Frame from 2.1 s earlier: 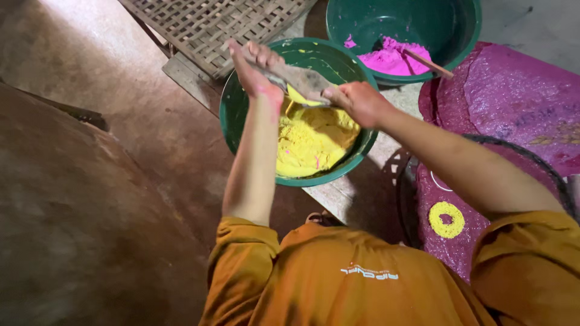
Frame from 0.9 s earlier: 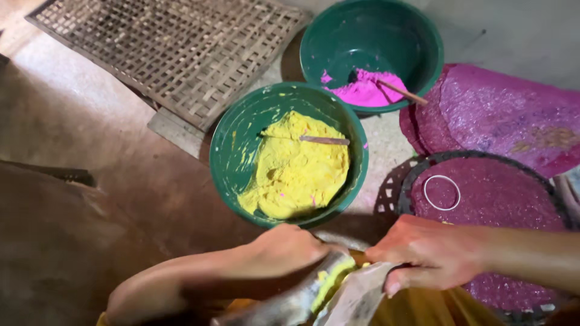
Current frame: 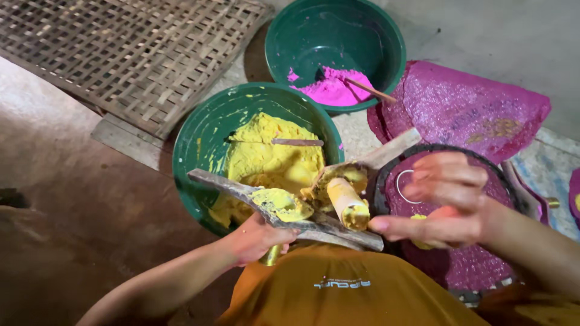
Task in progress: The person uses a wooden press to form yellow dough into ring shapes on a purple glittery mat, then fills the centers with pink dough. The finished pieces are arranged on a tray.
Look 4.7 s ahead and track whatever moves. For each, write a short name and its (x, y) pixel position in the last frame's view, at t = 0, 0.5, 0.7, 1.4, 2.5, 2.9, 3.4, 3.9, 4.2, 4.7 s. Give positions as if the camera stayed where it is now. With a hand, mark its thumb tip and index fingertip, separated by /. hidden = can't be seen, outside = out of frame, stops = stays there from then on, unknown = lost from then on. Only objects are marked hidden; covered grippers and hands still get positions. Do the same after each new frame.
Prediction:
wooden dough press with brass barrel: (304, 204) (278, 209) (238, 199) (245, 198) (235, 200) (238, 176) (253, 173) (191, 183) (183, 186) (184, 184)
wooden-handled dough knife: (283, 141) (283, 141) (283, 141) (283, 141) (283, 141) (283, 141) (283, 141) (263, 147) (268, 142) (261, 202)
left hand: (294, 234)/(296, 224) (275, 236)/(278, 233) (238, 226)/(238, 214) (246, 236)/(242, 210) (226, 196)/(209, 182) (222, 188)/(207, 166) (243, 184)/(230, 170) (210, 197)/(196, 187) (213, 199)/(204, 192) (214, 195)/(197, 186)
right hand: (382, 236)/(381, 230) (364, 186)/(357, 174) (367, 158)/(361, 152) (298, 209)/(273, 206) (371, 174)/(353, 169) (361, 181)/(341, 168) (253, 174)/(259, 161) (280, 182)/(280, 157) (289, 141)/(287, 134) (300, 202)/(274, 190)

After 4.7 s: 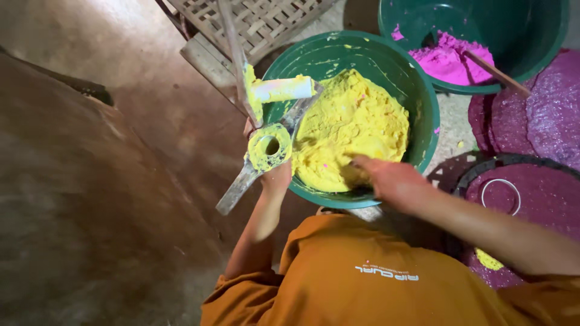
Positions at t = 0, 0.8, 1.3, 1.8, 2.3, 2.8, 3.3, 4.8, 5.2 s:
wooden dough press with brass barrel: (263, 125) (324, 124) (317, 99) (327, 82) (337, 93) (325, 118) (323, 131) (402, 154) (504, 250)
wooden-handled dough knife: (353, 165) (411, 151) (412, 132) (393, 142) (408, 135) (395, 140) (367, 149) (350, 122) (350, 122)
left hand: (287, 145)/(275, 130) (319, 143)/(315, 103) (328, 123)/(317, 94) (333, 109)/(325, 76) (337, 102)/(327, 62) (340, 140)/(335, 119) (339, 149)/(336, 115) (387, 192)/(396, 180) (459, 259)/(467, 235)
right hand: (378, 177)/(352, 156) (430, 157)/(409, 142) (453, 156)/(419, 130) (398, 151)/(392, 129) (419, 140)/(407, 129) (435, 162)/(433, 153) (398, 162)/(392, 154) (513, 145)/(481, 83) outside

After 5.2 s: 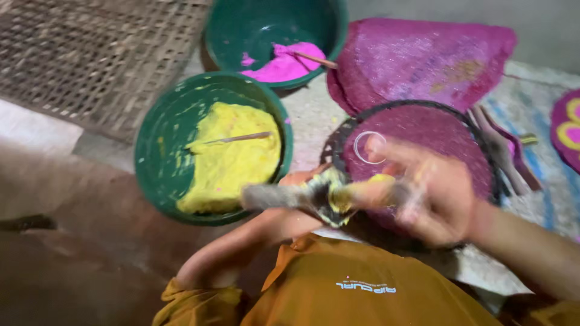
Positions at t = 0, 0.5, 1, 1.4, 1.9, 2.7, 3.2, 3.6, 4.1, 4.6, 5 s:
wooden dough press with brass barrel: (344, 195) (403, 203) (451, 175) (470, 185) (513, 192) (426, 190) (392, 172) (405, 170) (384, 176) (494, 192) (518, 205)
white ring mold: (371, 148) (371, 148) (371, 148) (371, 148) (384, 178) (373, 189) (373, 189) (373, 189) (373, 189) (378, 186) (386, 161)
round black woven tray with purple mat: (417, 172) (417, 172) (403, 177) (402, 174) (413, 171) stops
left hand: (339, 217)/(338, 193) (390, 219)/(398, 196) (330, 144)/(324, 137) (331, 194)/(323, 178) (377, 203)/(377, 200) (366, 142)/(379, 128) (326, 129)/(339, 126) (342, 129)/(356, 128) (328, 128)/(339, 132) (374, 212)/(380, 161) (380, 183)/(378, 137)
right hand: (399, 211)/(371, 184) (444, 238)/(445, 165) (430, 241)/(443, 193) (441, 244)/(441, 209) (473, 243)/(475, 211) (462, 211)/(438, 234) (422, 186)/(419, 224) (432, 186)/(441, 218) (409, 192)/(413, 223) (541, 219)/(491, 223) (575, 248)/(498, 232)

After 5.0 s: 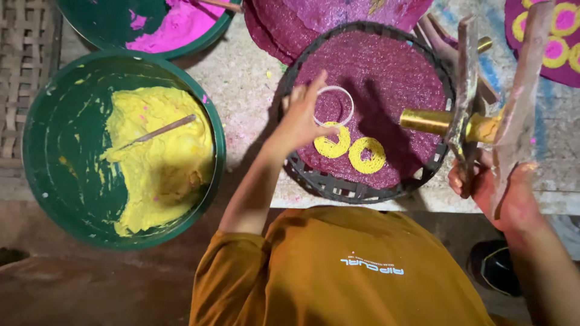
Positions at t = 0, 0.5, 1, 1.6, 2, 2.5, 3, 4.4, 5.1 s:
wooden dough press with brass barrel: (480, 127) (486, 124) (475, 136) (365, 127) (329, 115) (333, 102) (358, 115) (381, 279) (181, 288)
white ring mold: (333, 107) (326, 106) (319, 128) (309, 120) stops
left hand: (334, 130)/(319, 77) (314, 135)/(316, 118) (301, 119)/(305, 105) (267, 80)/(320, 61) (245, 76)/(266, 85) (256, 63)/(272, 72) (284, 82)/(309, 81) (380, 241)/(388, 233) (169, 313)/(182, 274)
right hand: (540, 168)/(461, 159) (538, 171)/(454, 155) (524, 177)/(451, 155) (400, 135)/(386, 166) (357, 123)/(373, 153) (360, 112)/(372, 117) (395, 121)/(404, 141) (447, 307)/(452, 249) (290, 285)/(266, 248)

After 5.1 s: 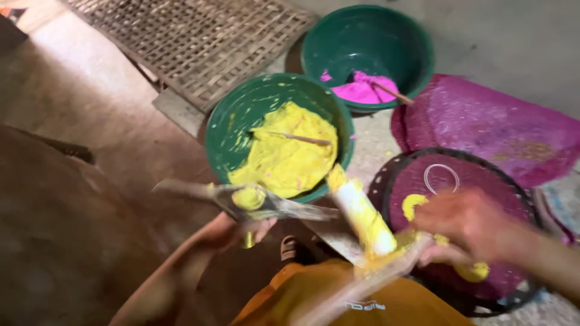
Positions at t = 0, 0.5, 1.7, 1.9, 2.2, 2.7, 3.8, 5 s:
wooden dough press with brass barrel: (308, 222) (216, 121) (238, 119) (263, 137) (269, 149) (273, 140) (246, 102) (217, 98)
wooden-handled dough knife: (297, 138) (311, 123) (311, 155) (315, 134) (291, 157) (285, 150) (279, 148) (308, 134)
left hand: (269, 237)/(287, 223) (232, 138)/(224, 124) (248, 131)/(236, 108) (267, 146)/(263, 118) (285, 161)/(279, 139) (287, 158)/(281, 136) (250, 117)/(241, 97) (222, 125)/(226, 110)
right hand: (417, 263)/(410, 230) (305, 132)/(305, 123) (312, 150)/(304, 146) (330, 132)/(323, 125) (297, 157)/(288, 149) (293, 151)/(291, 147) (282, 156)/(277, 131) (310, 144)/(307, 126)

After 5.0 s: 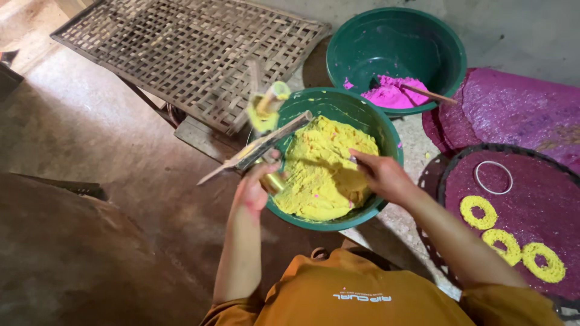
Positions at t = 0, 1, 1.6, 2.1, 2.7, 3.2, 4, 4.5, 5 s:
wooden dough press with brass barrel: (261, 140) (511, 273) outside outside outside (557, 239) (536, 219) (536, 241) outside
wooden-handled dough knife: (352, 159) (351, 174) stops
white ring mold: (493, 177) (493, 177) (493, 177) (493, 177) (493, 177) (493, 177) (493, 177) (493, 177) (471, 241)
round black woven tray with purple mat: (517, 222) (517, 222) (517, 232) (546, 231) (555, 223) stops
left hand: (272, 168)/(271, 151) (510, 295)/(520, 278) (465, 173)/(458, 162) (471, 246)/(476, 211) (508, 236)/(509, 204) (494, 167)/(504, 164) (474, 157)/(481, 161) (470, 176)/(487, 177) (480, 255)/(503, 208)
right hand: (361, 170)/(353, 152) (560, 304)/outside outside outside outside outside/(566, 296) (567, 242)/(556, 269) (573, 268)/(561, 296) outside

